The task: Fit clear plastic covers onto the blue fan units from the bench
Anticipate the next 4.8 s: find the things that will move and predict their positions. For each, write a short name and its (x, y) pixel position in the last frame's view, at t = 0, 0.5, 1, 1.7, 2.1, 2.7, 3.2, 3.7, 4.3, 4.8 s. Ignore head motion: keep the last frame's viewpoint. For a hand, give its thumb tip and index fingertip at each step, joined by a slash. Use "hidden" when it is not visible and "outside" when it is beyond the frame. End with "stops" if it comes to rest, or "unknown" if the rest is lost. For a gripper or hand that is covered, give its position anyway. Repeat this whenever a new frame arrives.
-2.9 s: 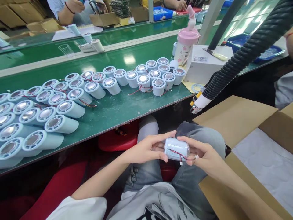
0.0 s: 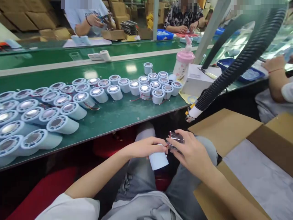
light blue fan unit with wires: (158, 158) (167, 149) (169, 149) (170, 151) (175, 143) (183, 129) (176, 140) (176, 155) (176, 158) (177, 159)
clear plastic cover: (176, 142) (170, 150) (172, 150) (173, 151) (178, 144) (185, 131) (180, 142) (180, 156) (180, 159) (181, 160)
left hand: (169, 151)/(169, 156) (172, 165)/(174, 142) (169, 160)/(172, 138) (167, 167)/(174, 136) (172, 156)/(178, 132) (187, 126)/(189, 120) (173, 153)/(180, 129) (170, 173)/(181, 142) (170, 178)/(183, 146) (173, 178)/(184, 149)
right hand: (175, 147)/(168, 142) (178, 145)/(181, 155) (177, 161)/(174, 148) (178, 159)/(177, 143) (183, 150)/(183, 139) (189, 134)/(191, 133) (183, 153)/(185, 141) (185, 164)/(184, 148) (188, 149)/(182, 151) (185, 146)/(178, 168)

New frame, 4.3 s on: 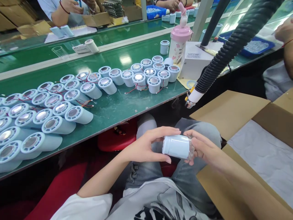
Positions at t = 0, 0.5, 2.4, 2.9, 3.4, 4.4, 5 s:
light blue fan unit with wires: (79, 115) (79, 115) hidden hidden (115, 135) (169, 141) (166, 141)
left hand: (171, 167)/(182, 134) (174, 167)/(183, 137) (130, 27)/(125, 24) (87, 114)/(71, 115) (114, 122)/(126, 126) (173, 157)/(175, 130) (171, 156)/(173, 125)
right hand: (188, 137)/(182, 139) (185, 133)/(179, 156) unknown

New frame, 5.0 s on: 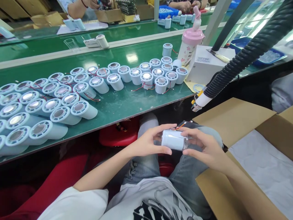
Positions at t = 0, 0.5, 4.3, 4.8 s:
light blue fan unit with wires: (84, 110) (84, 110) (131, 134) (164, 145)
clear plastic cover: hidden hidden (177, 143) (178, 136)
left hand: (174, 155)/(177, 126) (172, 160)/(179, 128) (134, 120)/(142, 128) (171, 141)/(172, 143)
right hand: (183, 151)/(181, 136) (186, 145)/(182, 134) (176, 147)/(168, 136) (179, 143)/(173, 142)

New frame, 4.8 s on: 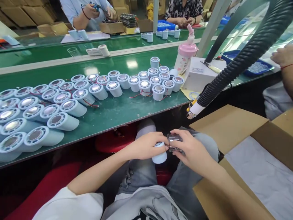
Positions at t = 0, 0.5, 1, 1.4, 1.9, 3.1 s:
light blue fan unit with wires: (159, 153) (164, 146) (167, 142) (168, 146) (169, 149) (170, 150)
clear plastic cover: (175, 143) (169, 148) (170, 144) (171, 147) (173, 149) (173, 151)
left hand: (168, 149)/(169, 151) (169, 162)/(172, 139) (167, 152)/(169, 131) (167, 163)/(172, 133) (164, 166)/(174, 137) (167, 168)/(174, 136)
right hand: (176, 150)/(170, 149) (178, 144)/(178, 151) (176, 154)/(172, 140) (177, 155)/(174, 139) (178, 147)/(176, 140) (177, 161)/(172, 139)

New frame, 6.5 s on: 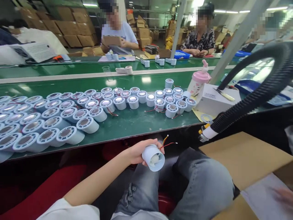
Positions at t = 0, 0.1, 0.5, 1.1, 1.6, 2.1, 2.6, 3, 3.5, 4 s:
light blue fan unit with wires: (153, 157) (161, 162) (169, 163) (177, 169) (177, 168) (178, 170) (179, 172) (180, 173) (179, 170) (178, 172)
clear plastic cover: hidden hidden (181, 169) (180, 170) (181, 170) (182, 172) (183, 175) (184, 176) (183, 172) (180, 173)
left hand: (158, 140)/(162, 153) (168, 146)/(169, 159) (177, 168)/(176, 159) (178, 185)/(184, 160) (175, 186)/(182, 155) (175, 191)/(183, 157) (174, 194)/(184, 159) (174, 197)/(186, 163) (178, 186)/(181, 158) (171, 188)/(181, 155)

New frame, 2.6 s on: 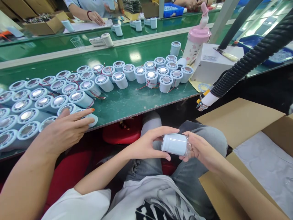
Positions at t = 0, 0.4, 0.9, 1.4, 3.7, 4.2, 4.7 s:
left hand: (171, 164)/(179, 132) (171, 166)/(181, 134) (175, 157)/(177, 131) (168, 159)/(176, 128) (131, 28)/(124, 33) unknown
right hand: (186, 135)/(180, 140) (184, 131)/(178, 150) (185, 153)/(178, 132) (181, 155)/(175, 133) unknown

